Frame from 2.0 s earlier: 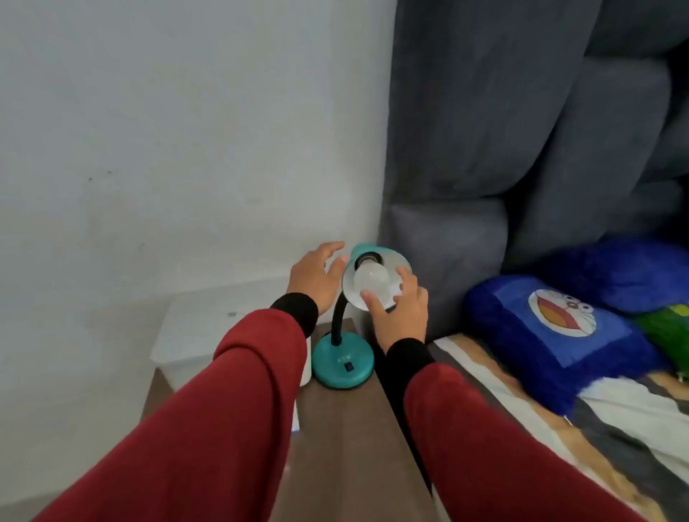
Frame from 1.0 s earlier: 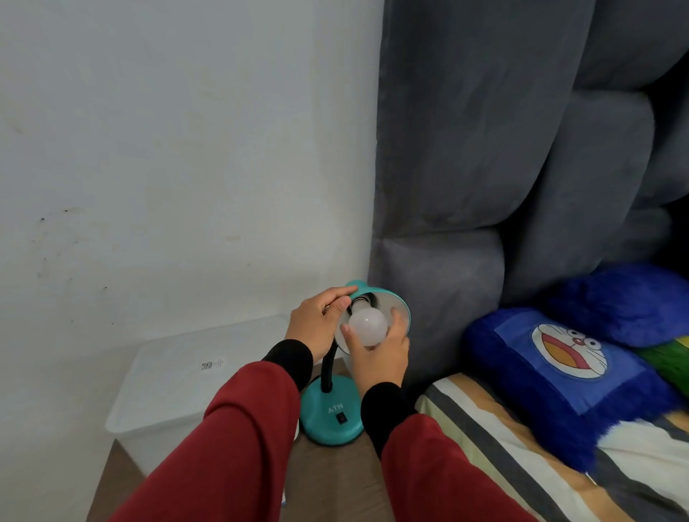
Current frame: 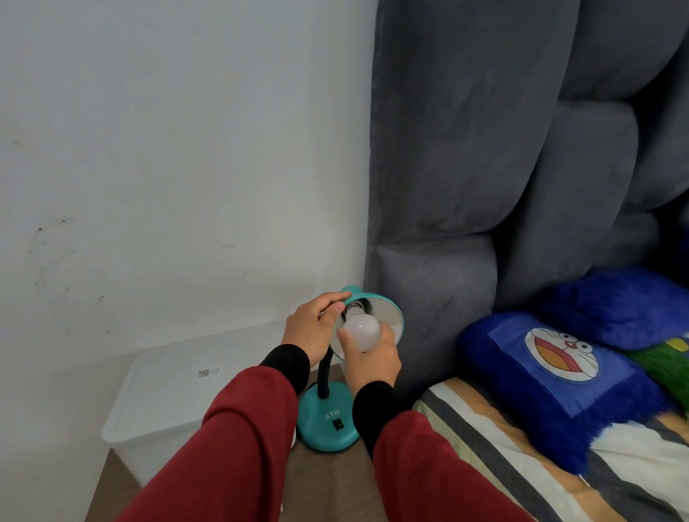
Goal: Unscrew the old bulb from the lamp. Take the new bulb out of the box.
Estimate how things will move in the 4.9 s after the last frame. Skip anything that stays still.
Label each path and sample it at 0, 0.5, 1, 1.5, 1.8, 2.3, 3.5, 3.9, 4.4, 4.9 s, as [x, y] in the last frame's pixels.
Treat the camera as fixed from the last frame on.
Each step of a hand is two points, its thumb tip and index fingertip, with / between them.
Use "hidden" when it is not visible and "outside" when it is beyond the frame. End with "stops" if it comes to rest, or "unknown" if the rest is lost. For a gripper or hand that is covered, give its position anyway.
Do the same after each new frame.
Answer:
white light bulb: [361, 328] [361, 326] [362, 329] [360, 329] [361, 329] [360, 335] [342, 415] [310, 470] [299, 493] [292, 499]
blue and white bulb carton: [264, 501] [264, 501] [264, 501] [264, 501] [264, 501] [264, 501] [264, 501] [264, 501] [251, 483] [249, 482]
left hand: [338, 301]/[350, 291] [338, 301]/[350, 291] [338, 302]/[351, 291] [337, 302]/[350, 291] [338, 302]/[350, 292] [338, 301]/[351, 292] [240, 447]/[228, 428] [230, 484]/[224, 468] [250, 476]/[232, 443] [246, 477]/[226, 454]
right hand: [341, 328]/[378, 315] [339, 335]/[377, 302] [341, 328]/[379, 313] [338, 333]/[375, 301] [343, 341]/[371, 303] [353, 350]/[358, 310] [328, 403]/[352, 372] [297, 457]/[325, 426] [287, 495]/[315, 465] [280, 498]/[313, 461]

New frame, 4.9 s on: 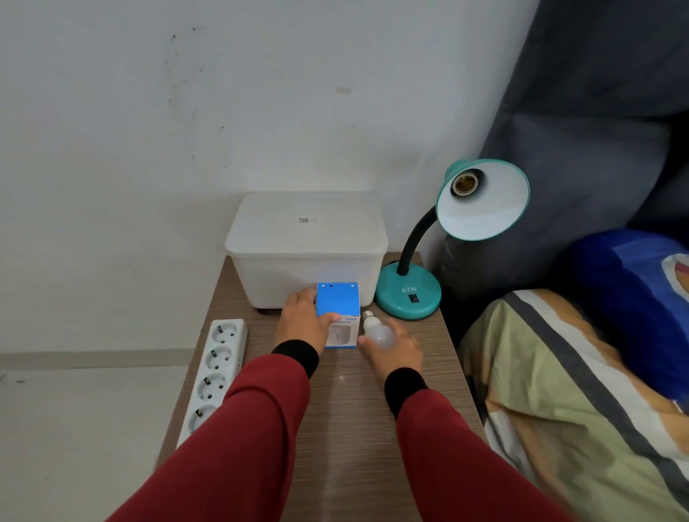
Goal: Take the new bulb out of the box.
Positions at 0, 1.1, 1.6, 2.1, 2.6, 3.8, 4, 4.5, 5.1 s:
left hand: [334, 311]/[317, 291] [336, 315]/[318, 290] [335, 313]/[318, 288] [336, 314]/[320, 288] [333, 315]/[320, 289] [337, 313]/[319, 247] stops
right hand: [359, 335]/[388, 319] [351, 318]/[365, 292] [351, 315]/[366, 287] [351, 315]/[368, 286] [351, 315]/[367, 285] [342, 302]/[348, 284] [344, 308]/[346, 282] [341, 309]/[340, 279] [338, 307]/[343, 260]

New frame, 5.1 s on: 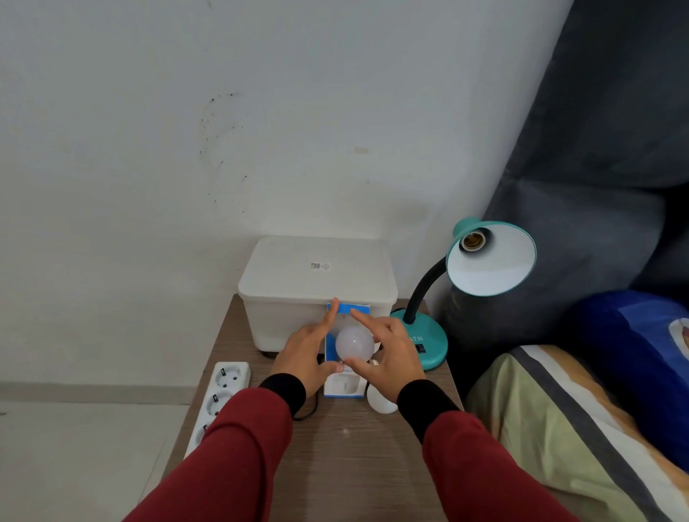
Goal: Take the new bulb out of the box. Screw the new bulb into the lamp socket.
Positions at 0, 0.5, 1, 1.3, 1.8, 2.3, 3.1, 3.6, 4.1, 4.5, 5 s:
white light bulb with printed neck: [354, 343] [382, 332] [399, 330] [392, 330] [398, 321] [501, 279] [492, 257] [497, 257] [488, 259] stops
blue and white bulb carton: [347, 363] [346, 367] [349, 368] [347, 367] [347, 369] [378, 378] stops
left hand: [348, 361]/[332, 296] [343, 362]/[333, 297] [335, 352]/[341, 342] [335, 354]/[339, 346] [337, 360]/[341, 345] [413, 261]/[420, 239] [445, 235]/[498, 209] stops
right hand: [347, 356]/[353, 308] [371, 336]/[376, 307] [392, 328]/[403, 304] [385, 326]/[393, 310] [379, 334]/[399, 305] [473, 276]/[503, 278] [484, 245]/[505, 255] [490, 233]/[488, 263] [462, 264]/[500, 264] [467, 259]/[504, 262] [486, 246]/[486, 270]

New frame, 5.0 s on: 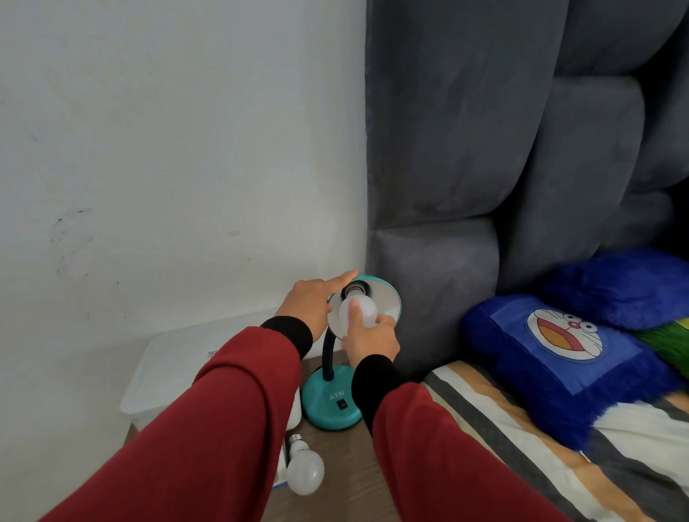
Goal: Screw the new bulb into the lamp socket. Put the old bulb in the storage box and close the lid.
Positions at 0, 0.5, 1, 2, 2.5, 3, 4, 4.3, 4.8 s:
left hand: [319, 298]/[355, 261] [321, 298]/[355, 262] [320, 298]/[354, 260] [320, 297]/[354, 261] [321, 298]/[354, 262] [323, 295]/[356, 262] [222, 365]/[215, 357] [131, 390]/[126, 385] [182, 408]/[146, 365]
right hand: [354, 298]/[367, 316] [349, 304]/[385, 306] [362, 295]/[372, 313] [361, 299]/[381, 309] [345, 308]/[376, 297] [353, 298]/[375, 301] [348, 355]/[361, 335] [290, 365]/[309, 347] [248, 384]/[272, 331]

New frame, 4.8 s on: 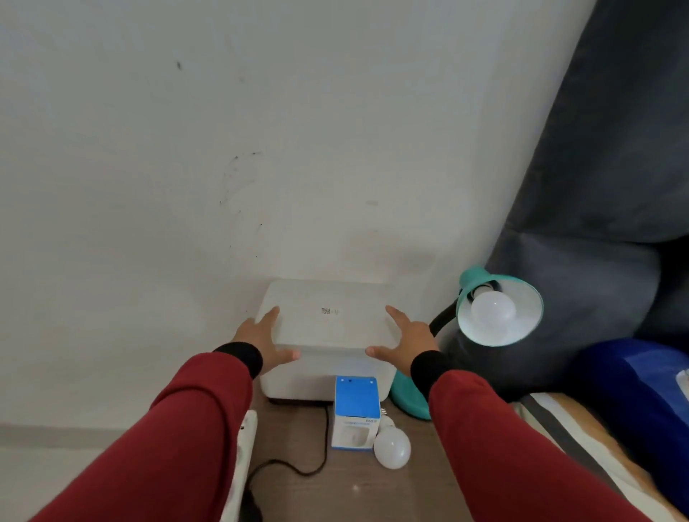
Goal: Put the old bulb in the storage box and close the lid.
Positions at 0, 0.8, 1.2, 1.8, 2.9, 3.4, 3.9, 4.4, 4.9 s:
white light bulb: [391, 443] [391, 443] [391, 443] [391, 443] [391, 443] [391, 443] [391, 443] [407, 429] [393, 319]
white plastic storage box lid: [328, 312] [328, 309] [328, 297] [354, 461] outside outside stops
left hand: [302, 353]/[273, 305] [301, 336]/[270, 307] [298, 328]/[257, 297] outside/[252, 480] outside outside/[283, 513] [290, 430]/[275, 417] [297, 427]/[279, 409] [300, 306]/[290, 298]
right hand: [364, 350]/[388, 307] [364, 337]/[391, 309] [366, 325]/[396, 293] outside/[458, 469] outside outside/[428, 490] [370, 459]/[399, 402] [389, 439]/[408, 407] [375, 325]/[388, 303]

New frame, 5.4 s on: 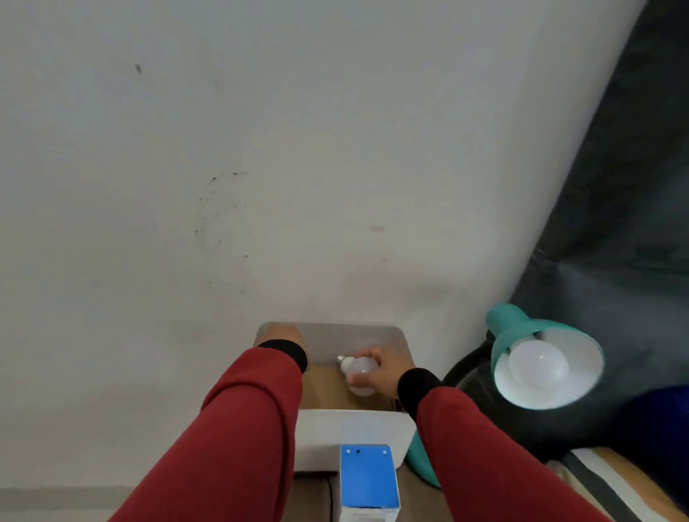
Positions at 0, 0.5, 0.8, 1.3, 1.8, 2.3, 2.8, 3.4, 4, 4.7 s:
white light bulb: [361, 372] [362, 384] [380, 389] [380, 389] [380, 389] [380, 389] [380, 389] hidden hidden hidden
white plastic storage box lid: outside outside outside outside outside outside outside [340, 373] [327, 362] [329, 364]
left hand: [302, 338]/[295, 331] [298, 339]/[294, 332] [283, 334]/[281, 335] [248, 400]/[228, 376] outside outside outside [292, 420]/[248, 368] [286, 380]/[261, 362] [274, 384]/[253, 386]
right hand: [345, 383]/[353, 358] [345, 384]/[363, 365] [372, 375]/[385, 351] [424, 438]/[453, 396] outside outside outside [403, 418]/[436, 372] [376, 380]/[405, 366] [399, 386]/[409, 380]

